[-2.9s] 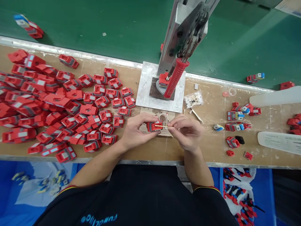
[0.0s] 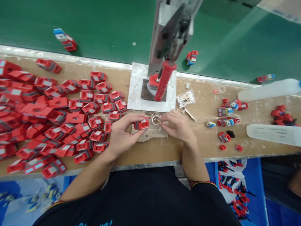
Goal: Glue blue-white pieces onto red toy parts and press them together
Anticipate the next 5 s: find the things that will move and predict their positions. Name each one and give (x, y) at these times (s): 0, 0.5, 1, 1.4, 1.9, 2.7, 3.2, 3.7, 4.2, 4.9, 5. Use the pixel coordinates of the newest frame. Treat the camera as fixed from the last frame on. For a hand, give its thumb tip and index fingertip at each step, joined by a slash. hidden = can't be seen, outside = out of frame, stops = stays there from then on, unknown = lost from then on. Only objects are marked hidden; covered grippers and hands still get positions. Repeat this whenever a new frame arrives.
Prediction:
red toy cab part: (141, 124) (139, 123) (140, 127) (143, 130) (143, 133) (144, 139) (148, 144) (147, 134) (137, 70) (147, 72) (148, 71)
blue-white toy piece: (210, 124) (210, 124) (182, 115) (164, 129) (154, 133) (152, 148) (149, 156) (148, 147) (140, 83) (149, 83) (150, 81)
left hand: (146, 127)/(145, 120) (143, 126)/(141, 117) (146, 131)/(146, 120) (149, 139)/(142, 122) (150, 136)/(145, 132) (147, 158)/(147, 135) (150, 165)/(151, 137) (154, 159)/(150, 131) (149, 91)/(136, 69) (155, 88)/(146, 68) (155, 88)/(146, 68)
right hand: (160, 122)/(159, 125) (211, 128)/(210, 122) (186, 124)/(184, 108) (158, 140)/(162, 121) (143, 142)/(152, 131) (142, 162)/(157, 152) (147, 174)/(145, 136) (148, 159)/(147, 127) (160, 117)/(148, 106) (199, 57)/(191, 54) (162, 86)/(167, 74)

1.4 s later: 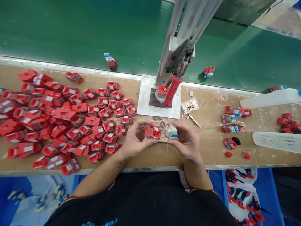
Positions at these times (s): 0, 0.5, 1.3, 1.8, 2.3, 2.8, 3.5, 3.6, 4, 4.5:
red toy cab part: (152, 132) (153, 135) (155, 139) (159, 144) (158, 135) (150, 82) (157, 82) (158, 82) (150, 82) (158, 85)
blue-white toy piece: (172, 132) (162, 135) (161, 149) (160, 155) (159, 147) (152, 92) (158, 91) (160, 90) (151, 90) (159, 93)
red-handled press lever: (172, 92) (172, 92) (172, 92) (172, 92) (172, 92) (174, 93) outside stops
assembled red and blue-white toy: (162, 90) (162, 90) (162, 90) (162, 90) (162, 90) (162, 90) (162, 90) (162, 90) (179, 95) (206, 88)
left hand: (158, 141)/(152, 126) (159, 138)/(154, 135) (157, 157)/(157, 136) (160, 164)/(161, 138) (164, 158)/(161, 133) (159, 98)/(149, 80) (164, 96)/(156, 79) (164, 96)/(156, 79) (157, 96)/(149, 80) (162, 95)/(157, 79)
right hand: (166, 142)/(170, 124) (153, 143)/(161, 133) (153, 160)/(166, 153) (158, 171)/(157, 136) (159, 157)/(158, 128) (170, 120)/(159, 111) (202, 72)/(196, 69) (170, 94)/(173, 83) (177, 96)/(177, 91) (207, 87)/(202, 82)

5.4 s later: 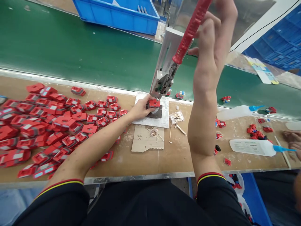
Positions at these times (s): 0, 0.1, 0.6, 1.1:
red-handled press lever: (192, 30) (190, 30) (170, 111) (167, 112)
right hand: (203, 30)/(204, 1) (186, 17)/outside (159, 110)/(156, 103) (172, 111)/(171, 107)

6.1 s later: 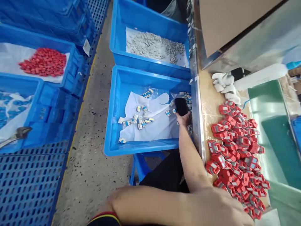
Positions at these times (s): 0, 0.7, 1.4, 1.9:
black smartphone: (182, 106) (173, 110) (212, 100) (212, 100)
left hand: outside/(230, 224) (133, 137)/(130, 134) (131, 136)/(129, 137) (131, 136)/(129, 139)
right hand: (177, 113)/(188, 111) (172, 123)/(192, 108) (183, 103)/(186, 97) (167, 122)/(168, 120)

